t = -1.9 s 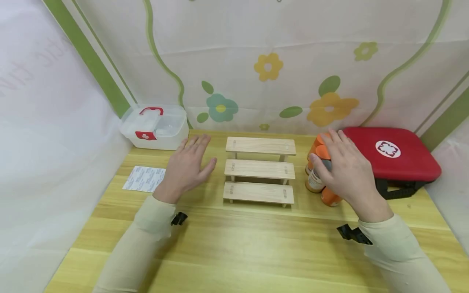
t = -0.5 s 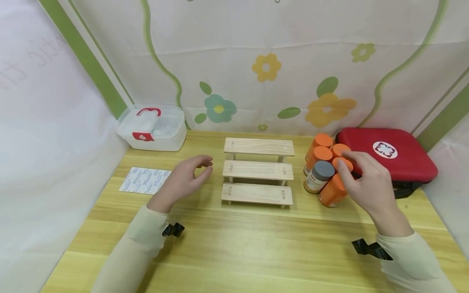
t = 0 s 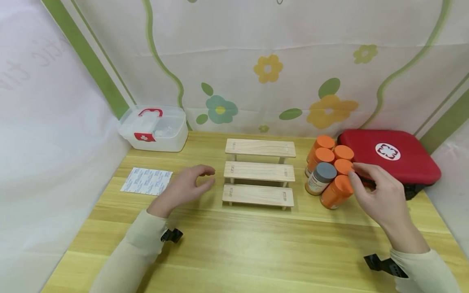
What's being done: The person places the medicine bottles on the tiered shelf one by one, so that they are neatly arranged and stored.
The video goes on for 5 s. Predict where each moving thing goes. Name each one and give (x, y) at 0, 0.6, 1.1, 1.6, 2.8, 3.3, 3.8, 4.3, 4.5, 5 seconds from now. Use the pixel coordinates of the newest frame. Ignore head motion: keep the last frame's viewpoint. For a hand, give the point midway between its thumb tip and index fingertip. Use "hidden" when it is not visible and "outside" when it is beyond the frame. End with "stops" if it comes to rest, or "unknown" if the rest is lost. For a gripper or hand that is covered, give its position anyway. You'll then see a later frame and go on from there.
orange medicine bottle: (337, 192) (337, 192) (337, 192) (335, 191) (334, 192) (337, 192) (339, 191) (334, 190) (332, 189) (327, 187)
left hand: (214, 177) (219, 187) (224, 191) stops
right hand: (355, 171) (358, 181) (354, 188) (346, 192) (343, 193) (346, 193) (347, 194) (342, 194) (341, 193) (336, 191)

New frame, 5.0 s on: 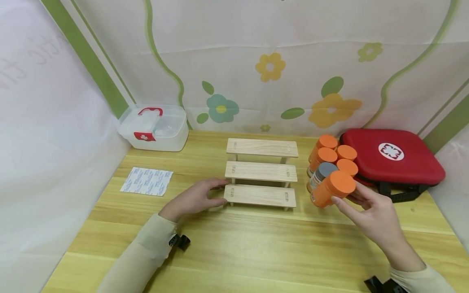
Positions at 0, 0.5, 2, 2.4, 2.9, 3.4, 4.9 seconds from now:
orange medicine bottle: (333, 189) (324, 181) (287, 155) (281, 151) (271, 146) (262, 142) (241, 131)
right hand: (339, 192) (329, 185) (292, 157) (284, 151) (274, 144) (264, 140) (242, 126)

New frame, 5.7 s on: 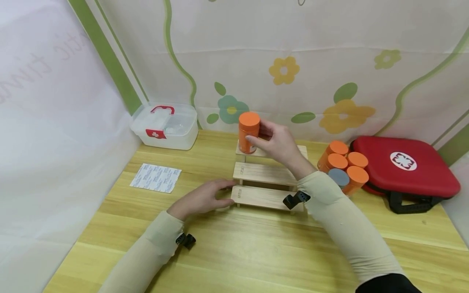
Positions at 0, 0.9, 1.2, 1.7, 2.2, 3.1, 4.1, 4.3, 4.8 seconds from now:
right hand: (248, 129) (262, 134) (269, 138) (286, 144) (306, 152) (334, 166) (364, 175) (368, 176) (373, 177)

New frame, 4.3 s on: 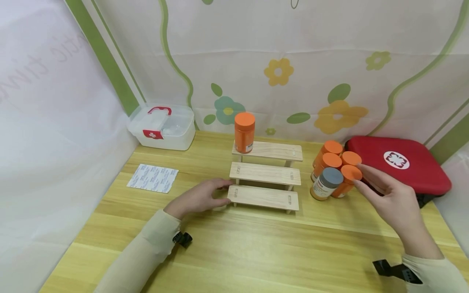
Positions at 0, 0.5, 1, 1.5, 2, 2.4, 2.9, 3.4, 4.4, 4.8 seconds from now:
orange medicine bottle: (347, 181) (347, 181) (347, 181) (346, 178) (346, 177) (345, 177) (343, 177) (345, 177) (362, 168) (369, 160)
right hand: (361, 174) (366, 175) (361, 177) (357, 177) (358, 177) (356, 177) (357, 177) (361, 177) (383, 170) (396, 163)

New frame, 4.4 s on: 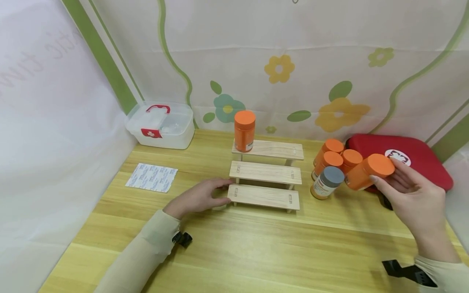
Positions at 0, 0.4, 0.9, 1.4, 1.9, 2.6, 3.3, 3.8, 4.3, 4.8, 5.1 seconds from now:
orange medicine bottle: (369, 172) (379, 164) (374, 157) (359, 150) (346, 144) (330, 138) (311, 135) (302, 136) (298, 135) stops
right hand: (385, 169) (398, 162) (394, 156) (377, 148) (363, 141) (345, 135) (324, 130) (313, 129) (306, 126) stops

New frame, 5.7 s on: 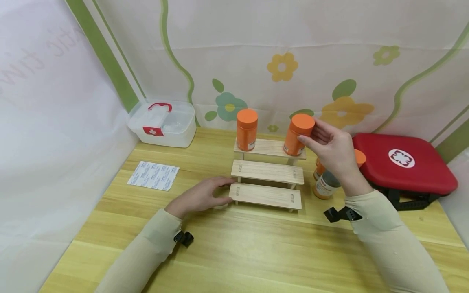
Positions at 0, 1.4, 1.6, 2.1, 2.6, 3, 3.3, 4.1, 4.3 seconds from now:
right hand: (306, 128) (337, 151) (343, 156) (353, 165) (354, 176) (354, 179) (348, 182) (338, 180) (339, 180)

